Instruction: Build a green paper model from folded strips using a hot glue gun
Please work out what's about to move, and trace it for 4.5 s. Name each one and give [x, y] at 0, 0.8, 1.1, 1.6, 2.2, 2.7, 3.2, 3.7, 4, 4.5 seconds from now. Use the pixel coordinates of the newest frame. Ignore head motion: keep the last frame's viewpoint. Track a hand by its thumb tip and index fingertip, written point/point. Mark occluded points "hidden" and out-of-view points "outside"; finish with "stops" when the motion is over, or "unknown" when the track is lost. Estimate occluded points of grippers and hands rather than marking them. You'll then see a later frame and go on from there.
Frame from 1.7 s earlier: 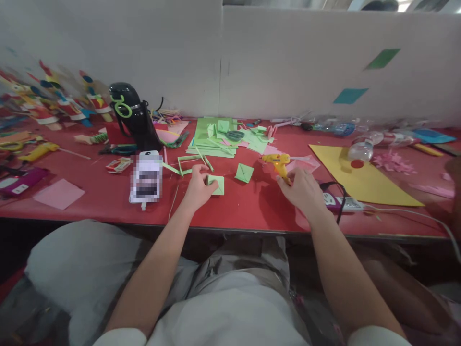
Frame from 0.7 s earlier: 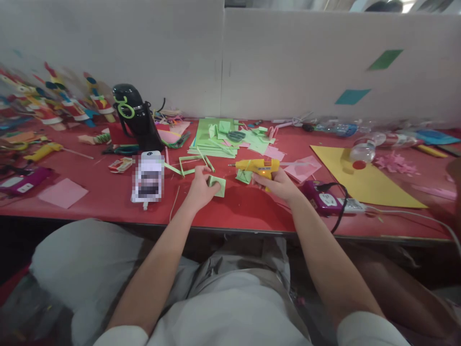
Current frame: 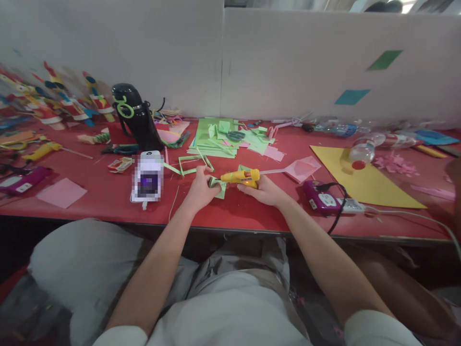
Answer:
yellow hot glue gun: [243, 178] [244, 178] [244, 177] [246, 177] [272, 156] [280, 161] stops
folded green paper square: [243, 168] [243, 168] [243, 168] [243, 168] [243, 168] [243, 168] [245, 174] [222, 179] stops
right hand: [238, 186]/[234, 184] [238, 187]/[234, 183] [239, 187]/[234, 182] [241, 186]/[234, 182] [262, 164]/[262, 163] [275, 172]/[283, 173] [246, 177]/[248, 167] [229, 176]/[225, 177] [228, 179]/[222, 178] [229, 183]/[220, 184]

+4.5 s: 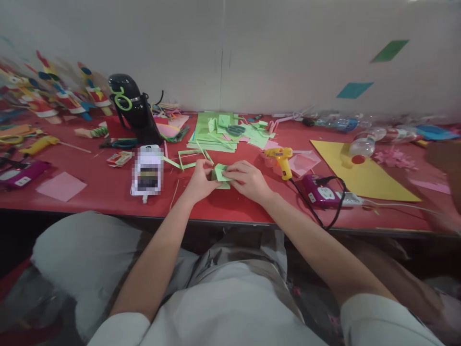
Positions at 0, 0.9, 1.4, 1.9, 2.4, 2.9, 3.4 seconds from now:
left hand: [224, 182]/[212, 166] [222, 178]/[214, 166] [222, 181]/[219, 168] [224, 172]/[223, 173] [223, 171]/[225, 170] [225, 174]/[227, 173] [225, 177]/[225, 175]
right hand: [229, 177]/[220, 178] [226, 178]/[220, 165] [228, 174]/[224, 165] [229, 175]/[223, 172] [227, 175]/[224, 172] stops

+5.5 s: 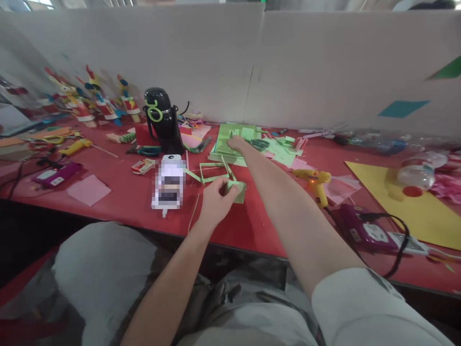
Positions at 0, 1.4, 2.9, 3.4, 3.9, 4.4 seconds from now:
yellow hot glue gun: [315, 181] [315, 181] [277, 194] [278, 194] [283, 195] [318, 178]
folded green paper square: [234, 135] [284, 208] [284, 208] [284, 208] [277, 207] [297, 181]
left hand: [235, 186]/[230, 193] [241, 190]/[240, 190] [242, 199]/[244, 189] [242, 198]/[243, 189] [239, 194]/[239, 185] [238, 192]/[237, 183]
right hand: [226, 139]/[227, 141] [322, 193]/[333, 191] [269, 204]/[265, 200] [269, 204]/[265, 200] [273, 202]/[268, 198] [301, 181]/[302, 181]

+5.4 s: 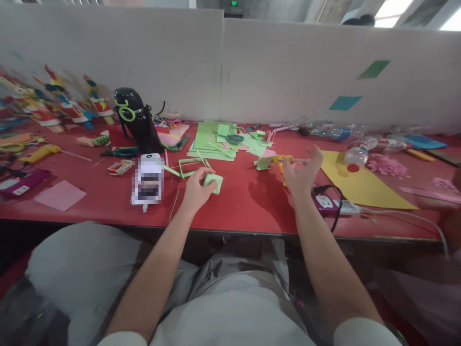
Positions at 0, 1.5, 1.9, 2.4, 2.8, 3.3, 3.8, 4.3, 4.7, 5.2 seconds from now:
folded green paper square: [263, 163] [215, 178] [215, 179] hidden hidden hidden hidden hidden hidden hidden
left hand: [214, 182]/[214, 174] [219, 185]/[217, 173] [223, 185]/[217, 175] [220, 187]/[217, 174] [218, 184]/[217, 171] [214, 182]/[213, 168] [215, 183]/[217, 171] [215, 181]/[217, 171] [224, 178]/[222, 178] [228, 182]/[225, 182]
right hand: [285, 160]/[307, 146] [225, 178]/[214, 175] [224, 181]/[212, 177] [224, 185]/[212, 180] [221, 191]/[212, 180] [226, 177]/[230, 179] [221, 182]/[222, 169] [224, 182]/[227, 179] [224, 184]/[226, 180] [223, 188]/[223, 185]

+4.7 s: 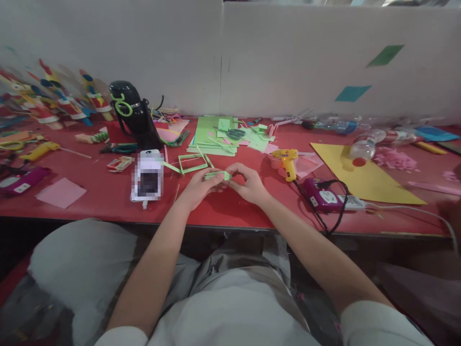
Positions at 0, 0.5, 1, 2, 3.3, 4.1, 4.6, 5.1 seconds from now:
folded green paper model: [219, 176] [217, 179] [220, 179] [224, 179] [217, 177] [230, 183] [226, 182] [224, 181]
left hand: [224, 174]/[223, 174] [228, 178]/[225, 178] [219, 166]/[222, 176] [224, 173]/[223, 177] [219, 173]/[215, 173] [225, 180]/[226, 174] [221, 180]/[221, 177] [221, 181]/[220, 176]
right hand: [224, 180]/[226, 176] [223, 184]/[224, 181] [222, 183]/[223, 181] [222, 184]/[220, 180] [222, 180]/[223, 179] [228, 176]/[226, 174] [228, 176]/[235, 172] [291, 168]/[298, 160]

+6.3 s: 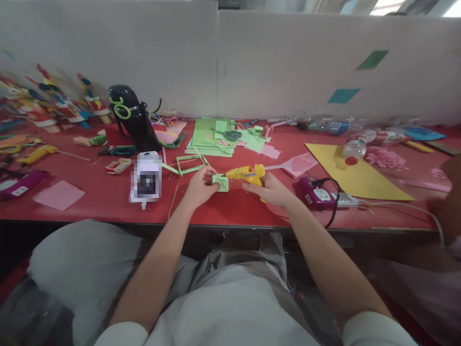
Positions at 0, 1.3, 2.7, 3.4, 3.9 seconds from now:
yellow hot glue gun: [249, 174] [246, 175] [281, 158] stops
right hand: [243, 185]/[245, 186] [241, 185]/[242, 186] [290, 139]/[295, 125] unknown

